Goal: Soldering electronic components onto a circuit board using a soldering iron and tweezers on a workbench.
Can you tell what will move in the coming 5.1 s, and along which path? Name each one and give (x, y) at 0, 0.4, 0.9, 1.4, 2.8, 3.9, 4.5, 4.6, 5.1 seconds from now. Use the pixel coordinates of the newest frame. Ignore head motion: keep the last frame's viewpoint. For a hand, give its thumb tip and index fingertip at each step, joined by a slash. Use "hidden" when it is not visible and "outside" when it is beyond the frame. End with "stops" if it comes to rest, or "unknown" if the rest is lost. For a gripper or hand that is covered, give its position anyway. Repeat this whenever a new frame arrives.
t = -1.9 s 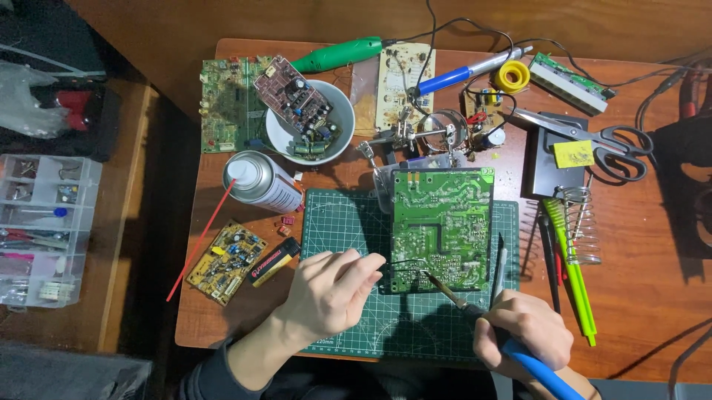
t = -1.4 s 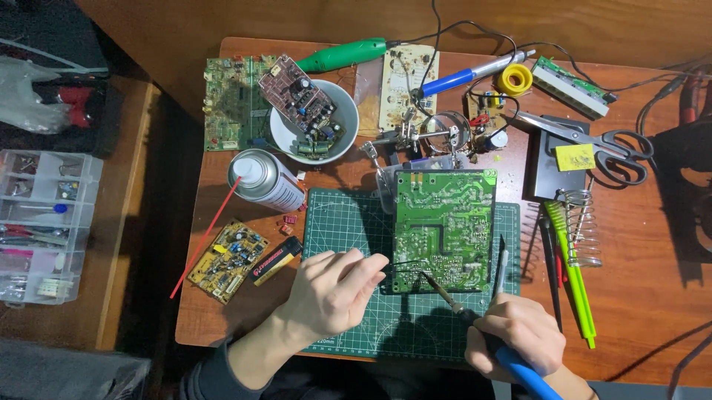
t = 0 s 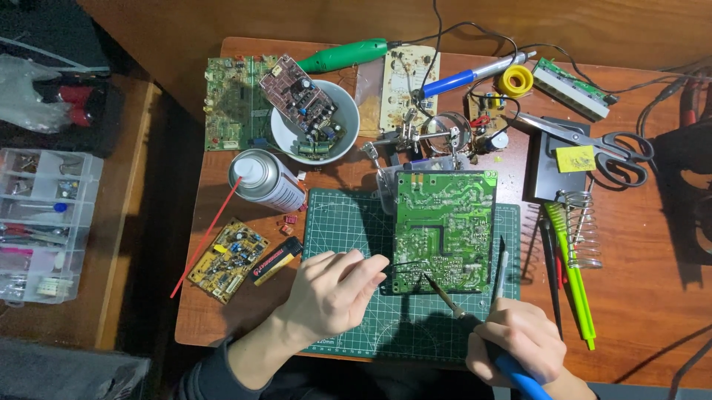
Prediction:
blue-handled soldering iron with black collar: (472, 324) (473, 320) (488, 324) (525, 357) (537, 332) (527, 337) stops
black fine-tipped tweezers: (393, 267) (393, 267) (390, 265) (402, 259) (404, 272) (376, 315) (375, 317) (377, 318) (369, 307)
left hand: (380, 270)/(382, 266) (382, 273)/(382, 266) (381, 272)/(382, 261) (398, 266)/(393, 257) (399, 274)/(395, 268) (368, 318)/(371, 311) (370, 321)/(368, 313) (373, 323)/(370, 315) (363, 312)/(362, 304)
right hand: (469, 337)/(474, 335) (469, 327)/(476, 328) (493, 323)/(497, 332) (530, 368)/(543, 372) (553, 335)/(554, 340) (547, 341)/(553, 349) (546, 338)/(547, 342) stops

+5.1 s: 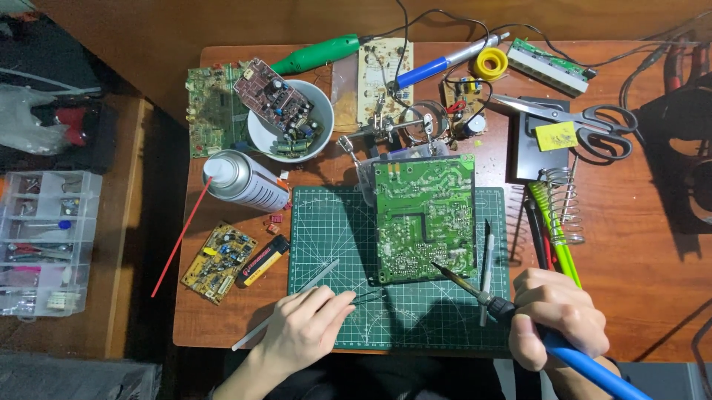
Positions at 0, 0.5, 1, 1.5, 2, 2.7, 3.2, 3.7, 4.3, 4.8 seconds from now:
blue-handled soldering iron with black collar: (505, 312) (503, 312) (503, 312) (502, 312) (497, 311) (498, 312) (497, 311) (495, 303) (483, 294) (484, 294)
black fine-tipped tweezers: (357, 299) (357, 294) (357, 292) (360, 291) (366, 292) (364, 300) (363, 289) (382, 265) stops
left hand: (352, 305)/(350, 297) (352, 301)/(352, 291) (352, 298)/(352, 290) (356, 298)/(354, 290) (361, 298)/(359, 293) (360, 302)/(357, 300) (358, 291)/(359, 285) (380, 265)/(375, 266) stops
right hand: (521, 312)/(524, 319) (519, 309)/(522, 319) (517, 310)/(521, 321) (519, 310)/(520, 316) (511, 307)/(515, 317) (514, 311)/(516, 320) (512, 309)/(514, 318) (507, 301)/(510, 310) (488, 292)/(495, 305) (492, 293)/(498, 307)

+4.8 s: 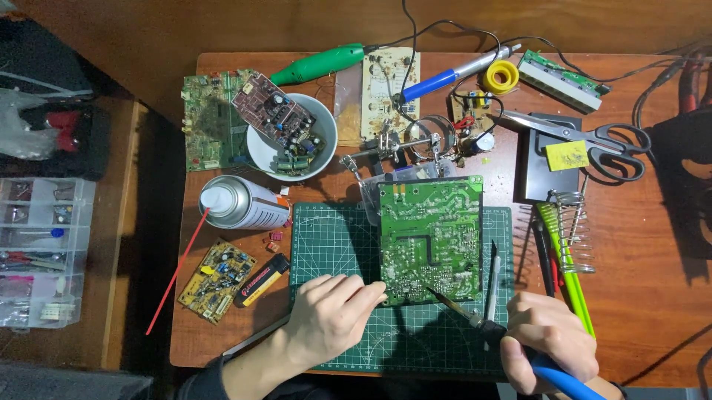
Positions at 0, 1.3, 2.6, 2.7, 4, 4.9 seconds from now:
blue-handled soldering iron with black collar: (495, 334) (482, 330) (469, 327) (468, 326) stops
right hand: (504, 335)/(509, 348) (487, 331)/(495, 340) (473, 326)/(480, 338) (471, 326)/(479, 338) stops

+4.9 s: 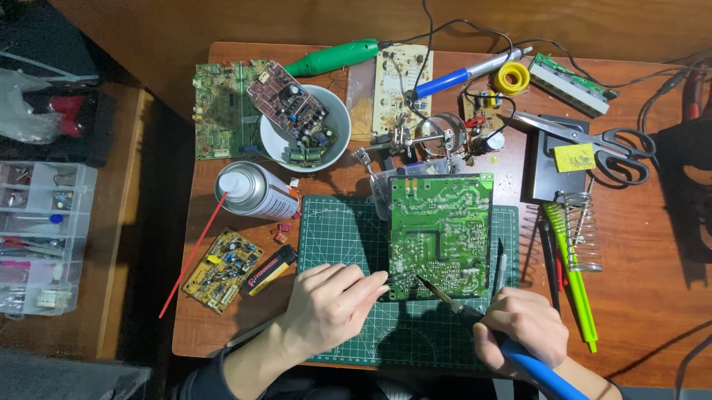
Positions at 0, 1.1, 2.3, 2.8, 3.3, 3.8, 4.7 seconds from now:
right hand: (477, 319)/(483, 332) (481, 328)/(486, 334) (474, 333)/(481, 335) (469, 333)/(477, 331) (469, 339)/(475, 335) (472, 336)/(477, 337) (474, 341)/(480, 338)

